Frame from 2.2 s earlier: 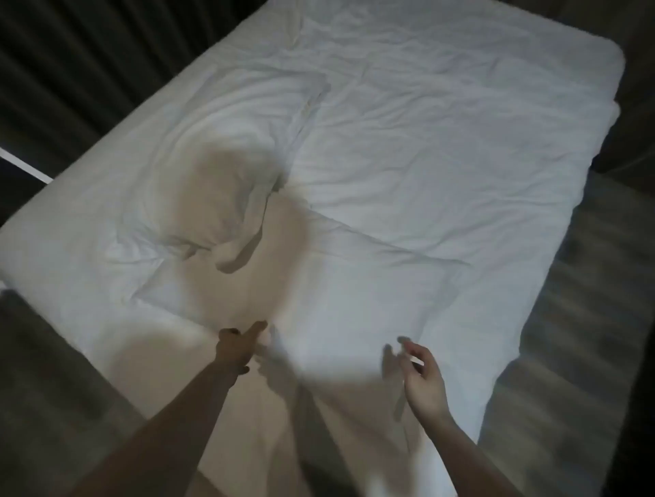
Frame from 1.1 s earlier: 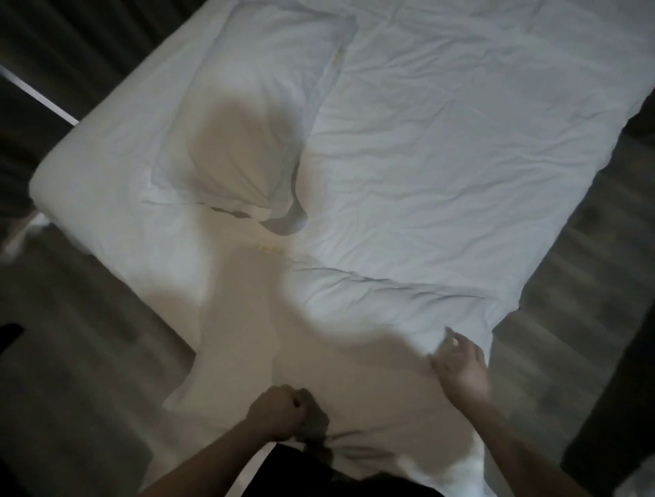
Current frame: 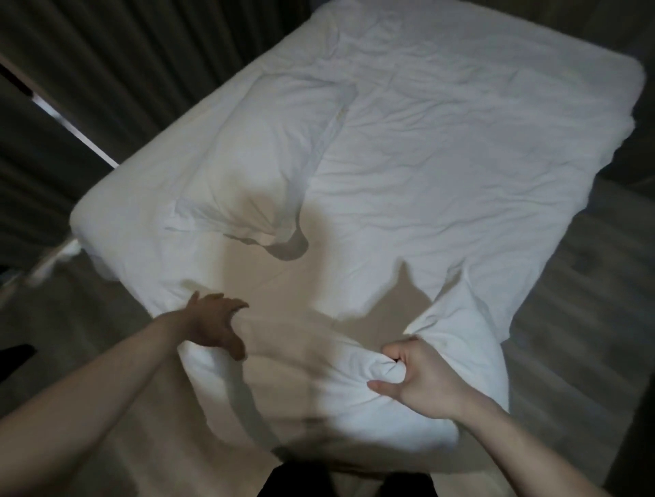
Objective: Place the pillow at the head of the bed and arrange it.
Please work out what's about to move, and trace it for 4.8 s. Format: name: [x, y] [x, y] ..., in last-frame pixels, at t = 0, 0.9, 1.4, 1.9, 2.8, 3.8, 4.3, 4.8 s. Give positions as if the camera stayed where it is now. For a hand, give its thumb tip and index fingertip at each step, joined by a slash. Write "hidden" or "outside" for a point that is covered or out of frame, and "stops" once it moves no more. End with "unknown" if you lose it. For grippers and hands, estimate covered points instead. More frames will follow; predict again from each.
white pillow: [348, 389] outside [512, 496] outside outside outside outside outside
left hand: [246, 356]/[245, 307] outside [304, 406]/[289, 421] [518, 238]/[513, 272] outside/[654, 16] outside outside outside
right hand: [370, 383]/[412, 368] [469, 456]/[482, 454] outside outside outside outside outside outside

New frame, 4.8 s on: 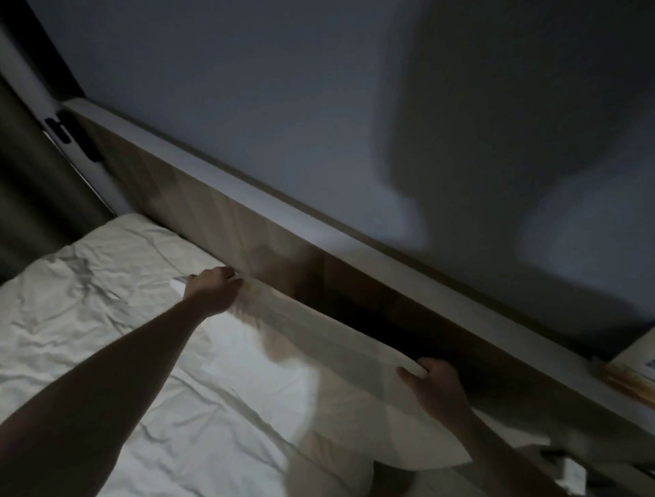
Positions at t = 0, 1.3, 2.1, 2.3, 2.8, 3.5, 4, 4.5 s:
white pillow: [333, 374] [342, 361] [351, 366] [345, 363] [355, 377] [345, 372] [346, 365] [356, 364]
left hand: [240, 277]/[235, 286] [286, 238]/[281, 239] [326, 299]/[312, 316] [320, 296]/[313, 313] [315, 304]/[320, 319] [297, 257]/[284, 238] [291, 245]/[281, 239] [309, 296]/[302, 279]
right hand: [399, 368]/[404, 377] [443, 344]/[442, 351] [474, 371]/[515, 404] [475, 369]/[500, 400] [515, 390]/[509, 395] [430, 343]/[428, 345] [430, 337]/[428, 343] [415, 348]/[425, 333]

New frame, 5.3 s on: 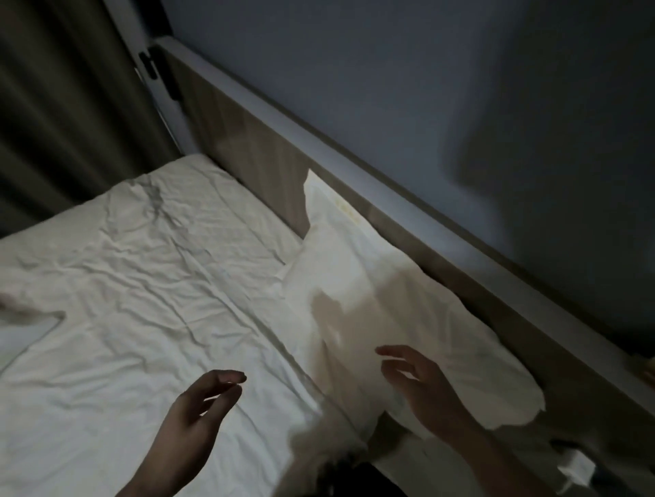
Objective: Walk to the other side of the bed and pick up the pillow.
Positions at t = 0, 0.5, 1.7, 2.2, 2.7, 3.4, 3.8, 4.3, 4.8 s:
left hand: [237, 391]/[247, 382] outside unknown
right hand: [382, 366]/[375, 352] outside unknown

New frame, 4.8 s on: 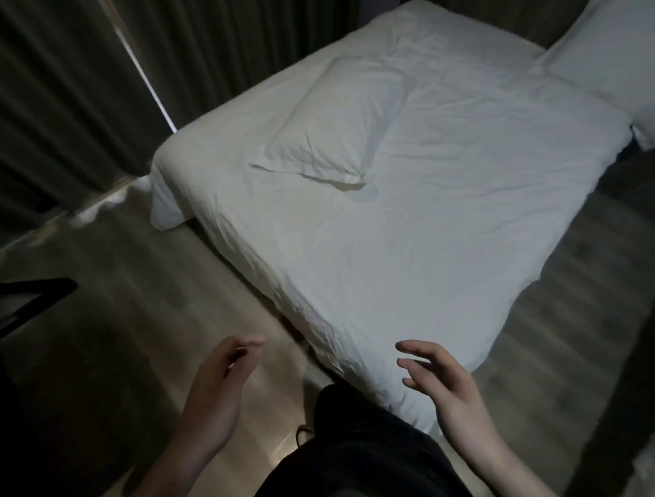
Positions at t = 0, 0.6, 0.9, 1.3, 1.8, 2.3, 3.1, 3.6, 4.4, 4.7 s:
left hand: [260, 346]/[268, 340] [159, 206]/[166, 202] [123, 136]/[137, 138] [76, 104]/[89, 109] [90, 25]/[107, 37] [125, 12]/[130, 13] outside outside outside outside
right hand: [409, 361]/[401, 346] [250, 184]/[247, 180] [224, 173]/[219, 166] [133, 127]/[129, 118] [143, 64]/[143, 57] [147, 44]/[151, 39] [127, 4]/outside outside outside outside

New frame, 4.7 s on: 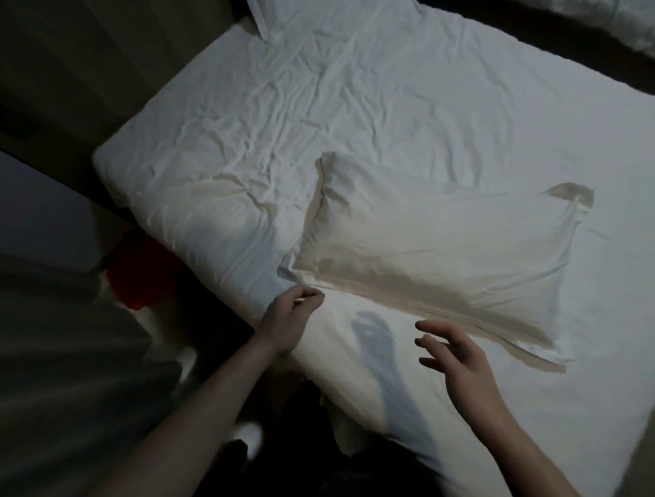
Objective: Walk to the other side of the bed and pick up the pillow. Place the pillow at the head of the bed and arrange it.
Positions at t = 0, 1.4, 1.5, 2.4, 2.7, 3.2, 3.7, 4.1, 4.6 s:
white pillow: [435, 251] [374, 289] [378, 288] [386, 301] [396, 312] [385, 335] [299, 330] [205, 311] [136, 231]
left hand: [321, 297]/[324, 300] [272, 259]/[264, 256] [287, 239]/[271, 228] [274, 279]/[279, 262] [268, 298]/[263, 294] [221, 329]/[201, 336] [79, 323]/[62, 334] outside outside
right hand: [426, 338]/[416, 327] [368, 263]/[375, 259] [365, 262]/[373, 255] [339, 253]/[357, 247] [346, 275]/[367, 277] [336, 294]/[360, 300] [239, 284]/[258, 289] [130, 265]/[146, 268] [38, 170]/[59, 174]

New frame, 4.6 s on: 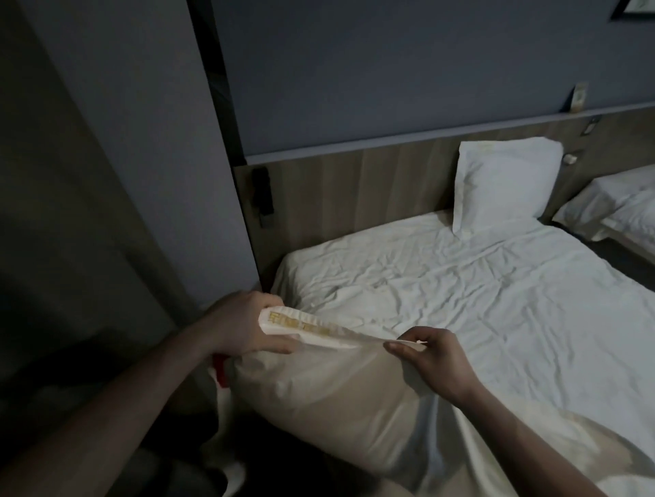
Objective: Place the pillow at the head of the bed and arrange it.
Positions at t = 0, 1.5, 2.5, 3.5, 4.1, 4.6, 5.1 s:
white pillow: [389, 405] [309, 273] [357, 208] stops
left hand: [300, 346]/[279, 327] [252, 178]/[242, 191] [309, 163]/[303, 184] [312, 172]/[308, 178] [317, 170]/[313, 169] [320, 198]/[308, 206] [302, 199]/[291, 198]
right hand: [386, 343]/[398, 353] [386, 235]/[394, 246] [404, 159]/[406, 163] [384, 178]/[386, 177] [386, 161]/[390, 159] [372, 201]/[386, 204] [362, 195]/[370, 195]

